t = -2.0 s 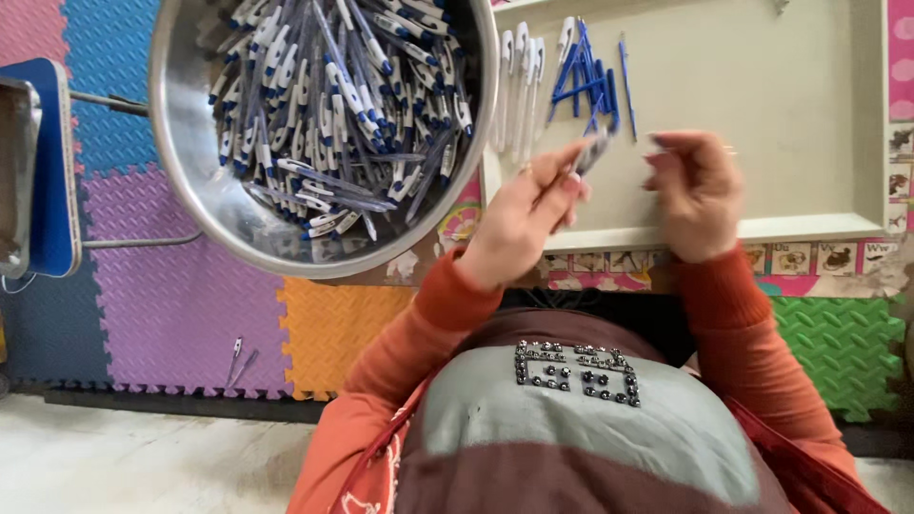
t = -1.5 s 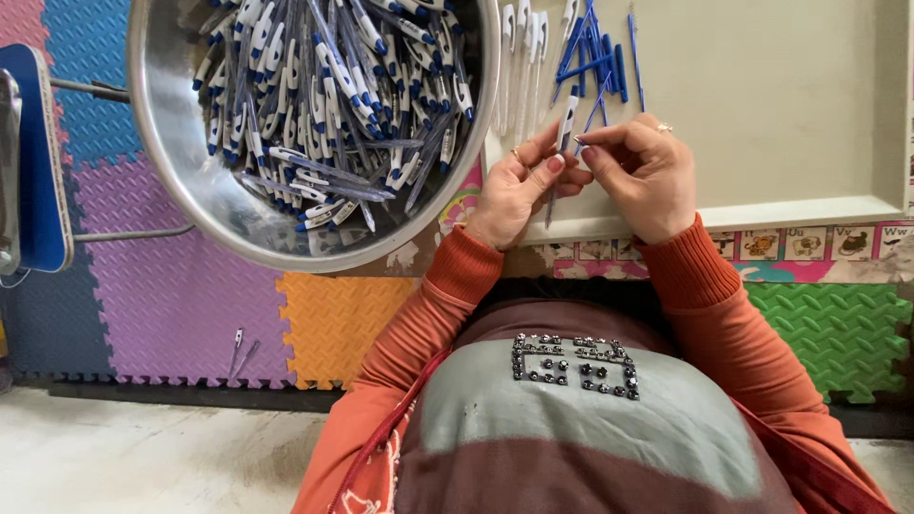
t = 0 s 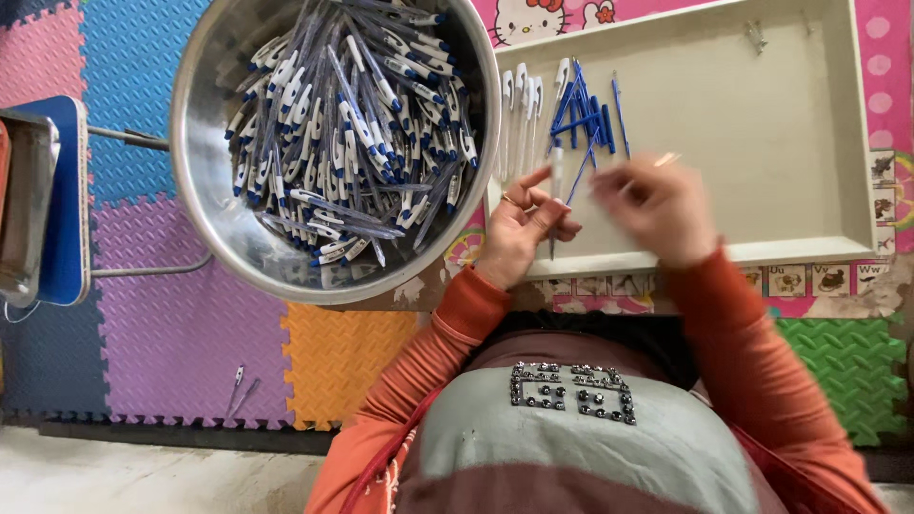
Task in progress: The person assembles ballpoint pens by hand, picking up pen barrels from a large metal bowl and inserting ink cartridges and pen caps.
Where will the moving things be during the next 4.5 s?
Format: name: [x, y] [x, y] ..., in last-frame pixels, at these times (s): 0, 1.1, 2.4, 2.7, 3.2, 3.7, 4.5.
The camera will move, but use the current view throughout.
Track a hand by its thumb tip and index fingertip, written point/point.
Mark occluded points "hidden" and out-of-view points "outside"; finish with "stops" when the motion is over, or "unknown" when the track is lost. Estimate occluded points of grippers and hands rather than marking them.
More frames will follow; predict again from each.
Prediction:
clear pen barrel with white clip: [554, 197] [562, 194] [575, 194] [574, 197] [601, 188] [573, 200] [545, 182]
thin blue pointed stick: hidden hidden [653, 148] [712, 133] [689, 170] [729, 170] [696, 179]
blue pen plunger: hidden [597, 152] [623, 138] [696, 117] [719, 157] [755, 150] [690, 163]
blue ink refill: hidden hidden hidden hidden hidden [640, 177] [619, 214]
left hand: [557, 202]/[551, 165] [559, 211]/[560, 183] [560, 209]/[574, 192] [561, 212]/[573, 194] [609, 187]/[581, 197] [559, 217]/[568, 187] [536, 200]/[547, 176]
right hand: [595, 190]/[590, 184] [681, 44]/[678, 39] [613, 148]/[601, 144] [666, 125]/[667, 145] [654, 161]/[639, 170] [679, 155]/[677, 150] [658, 175]/[650, 165]

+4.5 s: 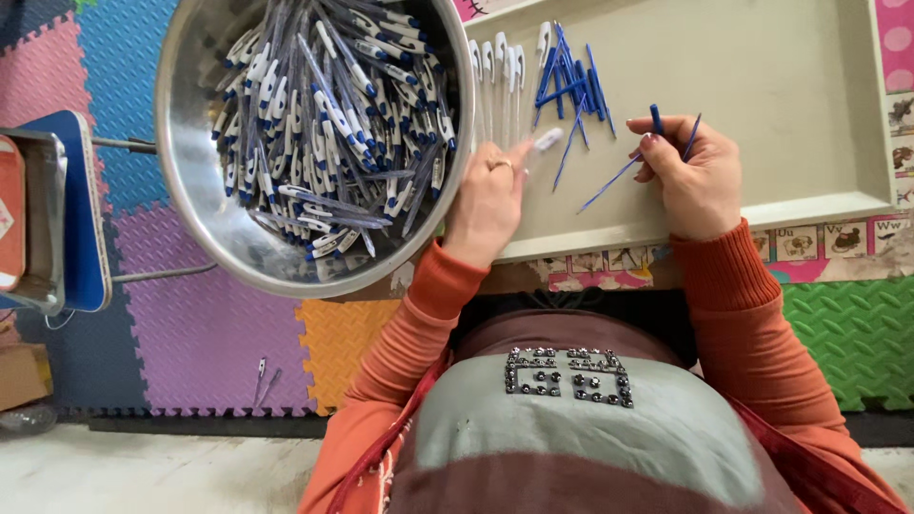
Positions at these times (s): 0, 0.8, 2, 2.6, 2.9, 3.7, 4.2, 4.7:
clear pen barrel with white clip: [530, 154] [536, 178] [537, 198] [681, 146] [664, 157] [514, 96] stops
thin blue pointed stick: [691, 138] [672, 147] hidden hidden [714, 151] [712, 112] [711, 91] hidden
blue pen plunger: [656, 121] [633, 132] [541, 133] stops
blue ink refill: [611, 183] [599, 194] [556, 123] stops
left hand: [522, 174]/[532, 148] [532, 205]/[526, 161] [549, 208]/[532, 178] [531, 206]/[537, 194] [528, 219]/[512, 195] [520, 210]/[510, 199] [551, 187]/[552, 156] [551, 247]/[568, 225]
right hand: [650, 137]/[641, 127] [628, 148]/[621, 137] [552, 193]/[554, 179] [686, 141]/[690, 139] [665, 154]/[665, 150] [536, 167]/[530, 154] [692, 99]/[700, 103] [636, 144]/[645, 110]

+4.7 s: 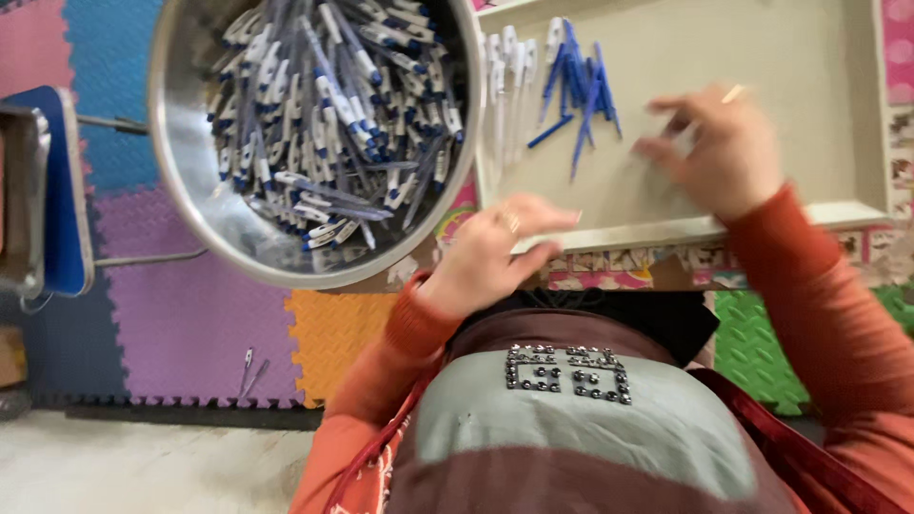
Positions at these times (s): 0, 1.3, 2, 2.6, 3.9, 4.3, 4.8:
clear pen barrel with white clip: hidden [545, 194] [559, 196] [554, 188] [548, 200] [558, 186] [526, 178]
thin blue pointed stick: hidden [586, 179] [572, 201] hidden [738, 144] [661, 162] [626, 176]
blue pen plunger: hidden [569, 133] [585, 152] [571, 141] [720, 131] [645, 150] [615, 123]
blue ink refill: hidden hidden hidden hidden [661, 159] [606, 176] [558, 137]
left hand: [557, 243]/[575, 222] [544, 186]/[555, 152] [553, 202]/[558, 164] [554, 201]/[549, 159] [541, 210]/[556, 184] [567, 203]/[565, 169] [537, 191]/[530, 162]
right hand: [640, 144]/[651, 110] [590, 185]/[585, 172] [579, 203]/[574, 193] [570, 199]/[565, 187] [695, 130]/[683, 144] [625, 151]/[611, 162] [608, 119]/[619, 101]

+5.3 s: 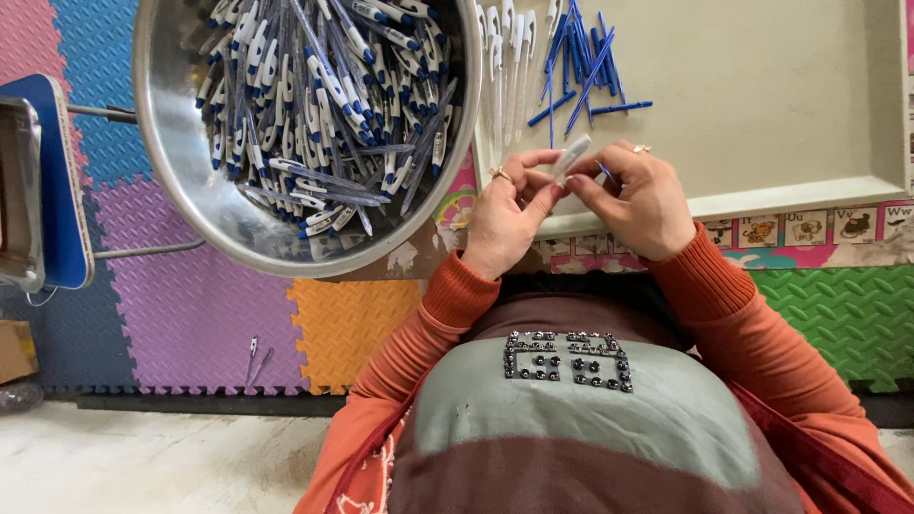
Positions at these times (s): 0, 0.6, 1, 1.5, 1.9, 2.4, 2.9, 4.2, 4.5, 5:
clear pen barrel with white clip: [558, 171] [533, 84] [530, 99] stops
clear pen barrel with white clip: hidden hidden hidden [420, 136] [423, 99] [548, 162] [588, 152] [579, 160] [551, 159] [578, 180]
thin blue pointed stick: [604, 171] [741, 128] [761, 109] [786, 86] [720, 111] [618, 150] [629, 155] hidden hidden hidden
blue pen plunger: hidden hidden hidden hidden hidden [634, 135] [648, 105] [628, 102] [649, 110] [683, 123]
left hand: [562, 185]/[557, 156] [510, 130]/[522, 84] [555, 194]/[560, 150] [384, 153]/[381, 137] [415, 122]/[412, 125] [538, 178]/[511, 168] [565, 197]/[560, 172] [565, 196]/[560, 183] [539, 185]/[535, 170] [554, 203]/[559, 191]
right hand: [574, 177]/[574, 174] [698, 132]/[696, 133] outside [750, 82]/[751, 86] [740, 89]/[740, 80] [622, 163]/[604, 156] [625, 160]/[621, 150] [603, 161]/[599, 151] [620, 145]/[610, 132] [732, 99]/[711, 99]

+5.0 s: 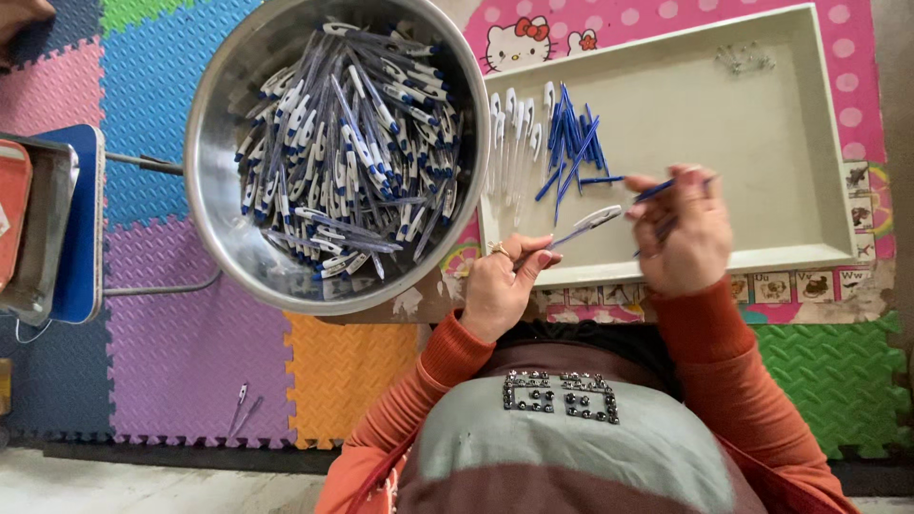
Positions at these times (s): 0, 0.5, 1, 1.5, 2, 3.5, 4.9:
clear pen barrel with white clip: [571, 234] [573, 227] [567, 226] [548, 213] [566, 201] [569, 153] [569, 153]
thin blue pointed stick: hidden [660, 206] [661, 212] [754, 196] [671, 197] outside [636, 222]
blue pen plunger: [656, 190] [638, 194] [646, 203] [736, 179] [628, 194] [594, 185] [594, 185]
blue ink refill: hidden hidden hidden [655, 197] [619, 223] [586, 189] [586, 189]
left hand: [550, 253]/[554, 243] [551, 238]/[555, 230] [550, 233]/[561, 225] [516, 243]/[529, 227] [544, 226]/[554, 207] [493, 264]/[503, 254] [413, 212]/[409, 199]
right hand: [696, 174]/[679, 173] [629, 201]/[613, 197] [621, 210]/[612, 200] [707, 181]/[704, 171] [637, 203]/[645, 173] [792, 0]/[794, 1] [604, 229]/[597, 224]

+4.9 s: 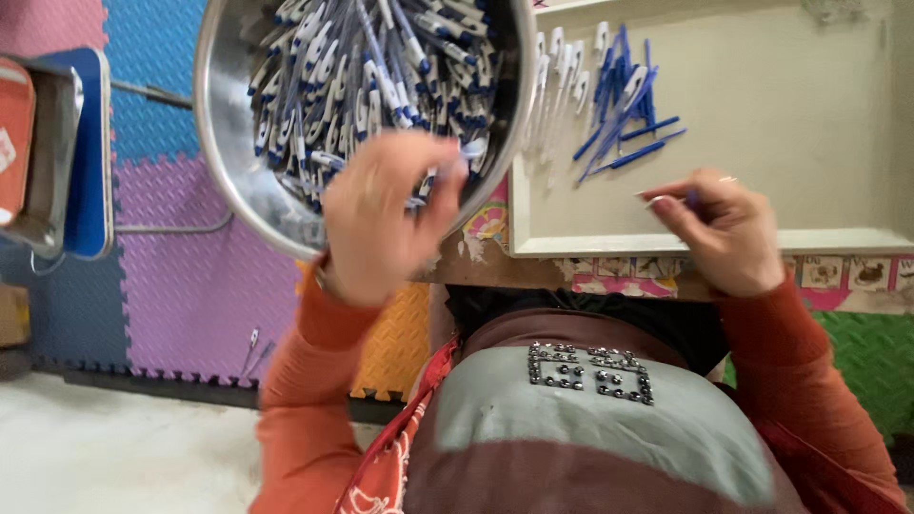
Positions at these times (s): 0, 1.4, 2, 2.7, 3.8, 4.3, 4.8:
clear pen barrel with white clip: [454, 160] [625, 185] [618, 186] [621, 208] [603, 212] [593, 216] [583, 202]
thin blue pointed stick: [693, 196] hidden hidden [717, 151] [771, 159] [790, 158] [797, 161]
blue pen plunger: hidden [665, 133] [646, 126] [667, 170] [750, 139] [762, 141] [765, 147]
blue ink refill: hidden hidden hidden hidden [678, 168] [690, 169] [703, 177]
left hand: [456, 168]/[451, 152] [603, 221]/[615, 181] [603, 220]/[610, 179] [586, 240]/[604, 211] [567, 235]/[594, 215] [566, 233]/[592, 208] [554, 216]/[568, 184]
right hand: [655, 201]/[646, 195] [644, 187]/[646, 175] [630, 186]/[627, 178] [691, 151]/[678, 154] [724, 144]/[752, 149] [737, 144]/[759, 150] [740, 152]/[763, 156]

